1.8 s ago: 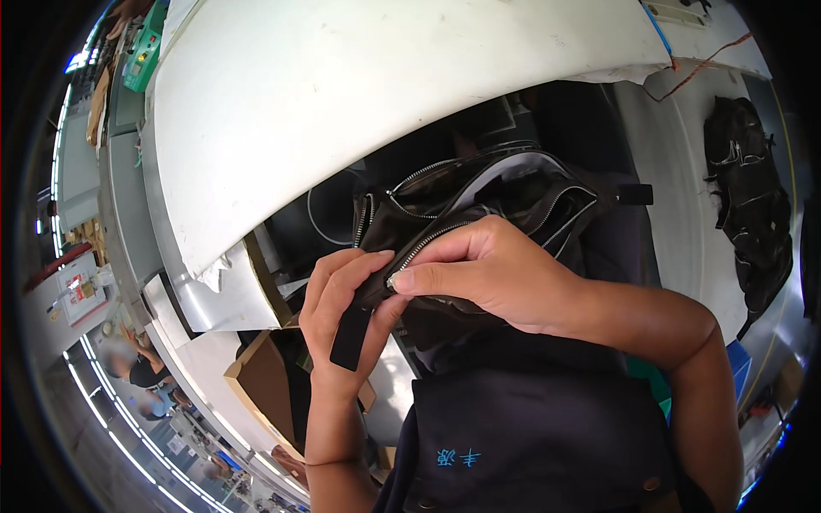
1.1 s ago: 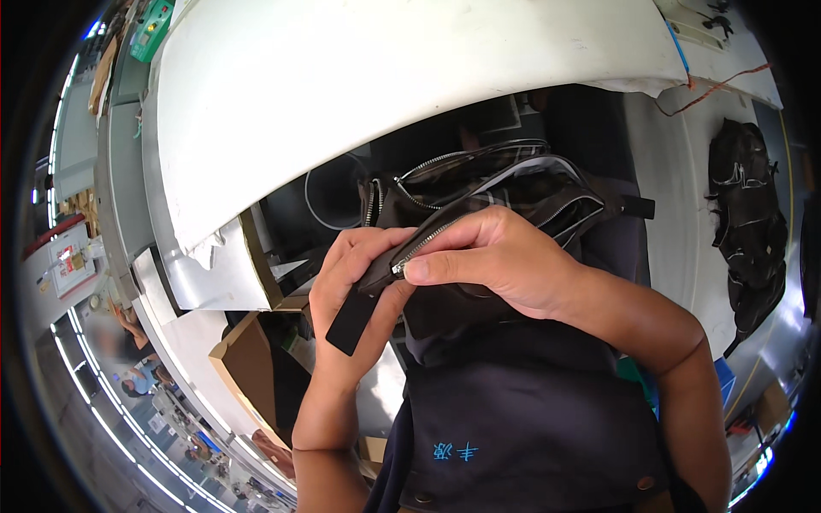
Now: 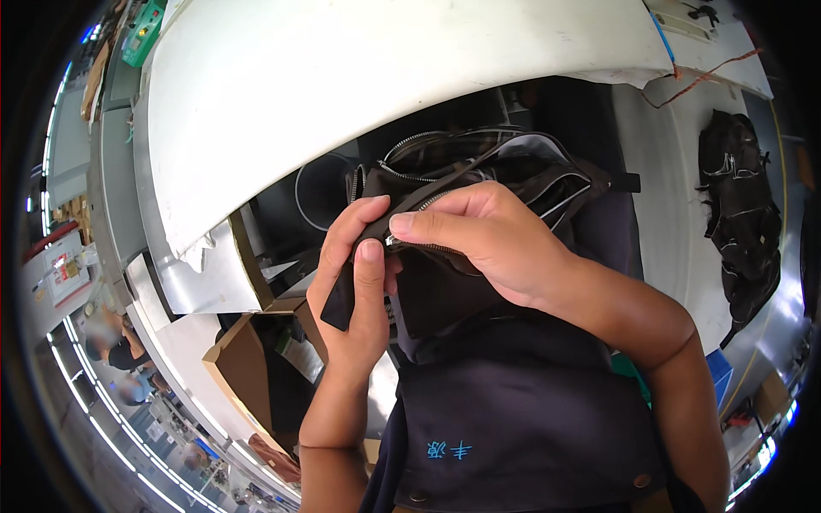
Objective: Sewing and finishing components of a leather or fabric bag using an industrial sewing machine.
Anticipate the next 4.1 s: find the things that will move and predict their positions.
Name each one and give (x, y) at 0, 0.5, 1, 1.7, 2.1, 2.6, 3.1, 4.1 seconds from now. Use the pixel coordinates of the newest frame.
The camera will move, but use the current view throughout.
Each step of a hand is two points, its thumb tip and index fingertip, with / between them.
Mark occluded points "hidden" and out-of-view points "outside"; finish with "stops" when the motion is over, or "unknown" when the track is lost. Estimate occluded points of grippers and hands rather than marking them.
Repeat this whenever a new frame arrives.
dark zippered fabric bag: (468, 224) (395, 210) (129, 115) outside outside outside outside outside
left hand: (368, 238)/(379, 202) (193, 276)/(205, 204) unknown
right hand: (405, 226)/(394, 244) (227, 252)/(244, 269) unknown

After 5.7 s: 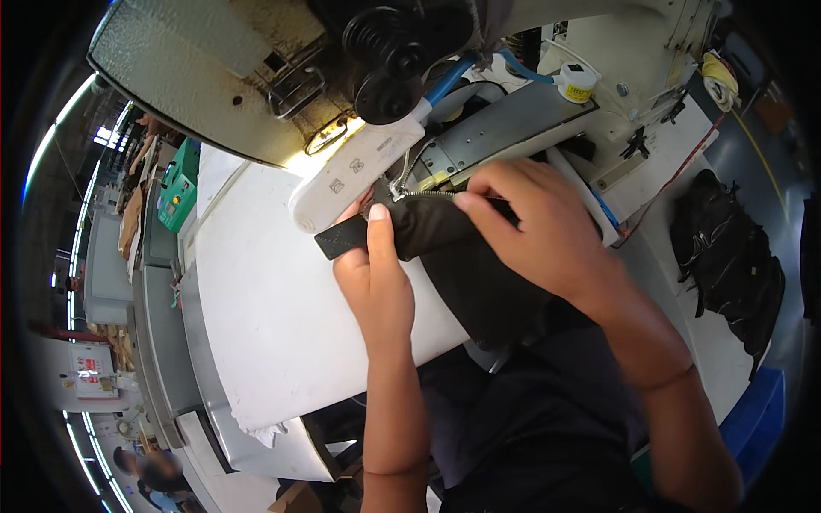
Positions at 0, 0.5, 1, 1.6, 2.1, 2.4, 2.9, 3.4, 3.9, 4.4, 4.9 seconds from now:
dark zippered fabric bag: (462, 244) (474, 235) (468, 238) (461, 244) (470, 245) (481, 244) stops
left hand: (368, 202)/(365, 180) (391, 219)/(380, 200) (408, 210)/(383, 191) (380, 194)/(383, 176) (377, 198)/(371, 182) (395, 204)/(373, 191) (401, 207)/(374, 193) (404, 196)/(375, 181) (386, 204)/(377, 188) (390, 202)/(373, 185) (410, 197)/(378, 182)

